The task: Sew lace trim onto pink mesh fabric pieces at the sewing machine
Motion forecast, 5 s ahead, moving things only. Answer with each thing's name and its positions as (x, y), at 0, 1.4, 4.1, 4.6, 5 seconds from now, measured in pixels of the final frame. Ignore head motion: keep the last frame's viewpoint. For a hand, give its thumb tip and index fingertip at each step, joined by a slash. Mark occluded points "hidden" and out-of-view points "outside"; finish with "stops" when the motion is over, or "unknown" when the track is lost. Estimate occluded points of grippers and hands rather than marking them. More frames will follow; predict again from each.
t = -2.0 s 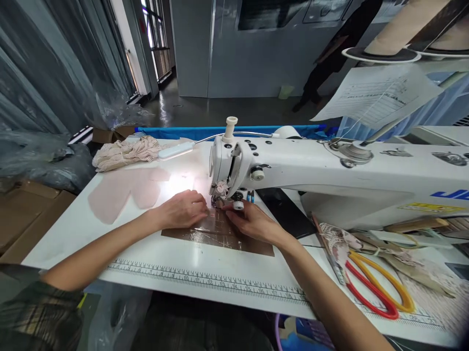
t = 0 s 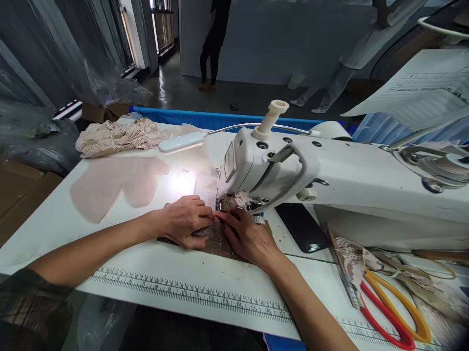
pink mesh fabric piece: (208, 199) (204, 185) (188, 172) (199, 183) (200, 196)
left hand: (207, 237)/(209, 227) (210, 223)/(207, 210) (177, 166)/(178, 170) (210, 199)/(212, 179) (211, 205)/(219, 189)
right hand: (227, 225)/(215, 213) (244, 210)/(238, 217) unknown

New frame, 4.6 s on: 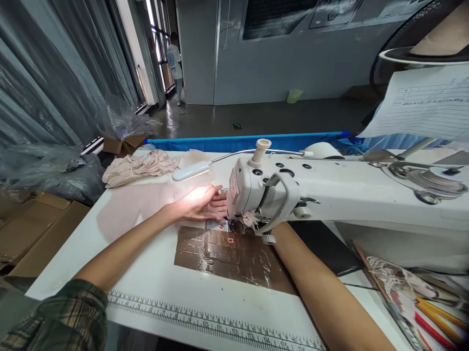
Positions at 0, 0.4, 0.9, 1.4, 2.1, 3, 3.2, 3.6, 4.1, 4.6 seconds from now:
pink mesh fabric piece: (209, 205) (211, 218) (208, 226) (211, 229) (208, 230) (209, 233) (208, 232) (201, 225) (192, 206) (197, 220)
blue thread snips: hidden (276, 230) (276, 232) (233, 235) hidden (230, 234) (231, 234) (249, 245) stops
left hand: (221, 221)/(221, 200) (223, 226)/(229, 210) (219, 231)/(218, 207) (222, 231)/(222, 209) (221, 231)/(219, 202) (222, 234)/(218, 202) (221, 232)/(218, 201) (211, 228)/(213, 199) (200, 209)/(203, 193) (210, 222)/(212, 199)

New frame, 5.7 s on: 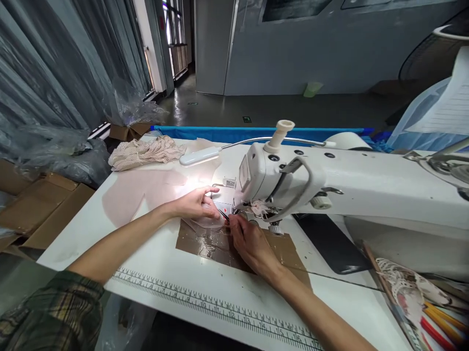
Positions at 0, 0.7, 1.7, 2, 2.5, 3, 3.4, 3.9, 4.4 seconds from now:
pink mesh fabric piece: (208, 219) (209, 221) (204, 216) (205, 216) (204, 231) stops
left hand: (220, 218)/(219, 190) (220, 217)/(220, 189) (207, 215)/(216, 191) (212, 213)/(216, 200) (215, 226)/(223, 198) (215, 227)/(224, 198) stops
right hand: (230, 215)/(232, 230) (227, 217)/(229, 230) (224, 214)/(225, 225) (225, 216)/(226, 225) (227, 224)/(222, 231) (221, 225)/(220, 227) (221, 224)/(221, 228) (221, 223)/(221, 233) (217, 224)/(218, 232)

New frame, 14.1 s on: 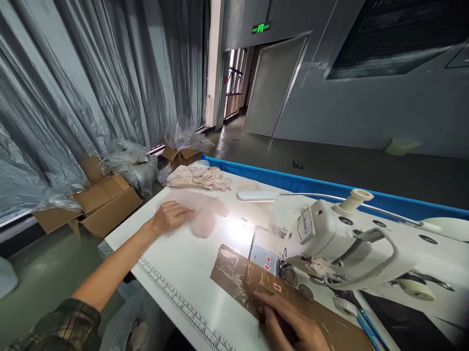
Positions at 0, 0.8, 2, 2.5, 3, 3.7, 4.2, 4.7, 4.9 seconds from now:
pink mesh fabric piece: (185, 206) (291, 348) (275, 300) (277, 305) (260, 300) (254, 288) stops
left hand: (189, 212)/(193, 213) (262, 329)/(276, 330) (272, 264)/(253, 263) (250, 276)/(250, 266) (254, 272)/(257, 269) (248, 269)/(239, 234) (243, 261)/(236, 237) stops
right hand: (262, 307)/(251, 291) outside/(278, 343) (298, 337)/(294, 325) (315, 308)/(314, 310) (263, 287)/(255, 279) (285, 302)/(267, 281) (288, 312)/(268, 290) (290, 311)/(272, 288) (294, 311)/(275, 288)

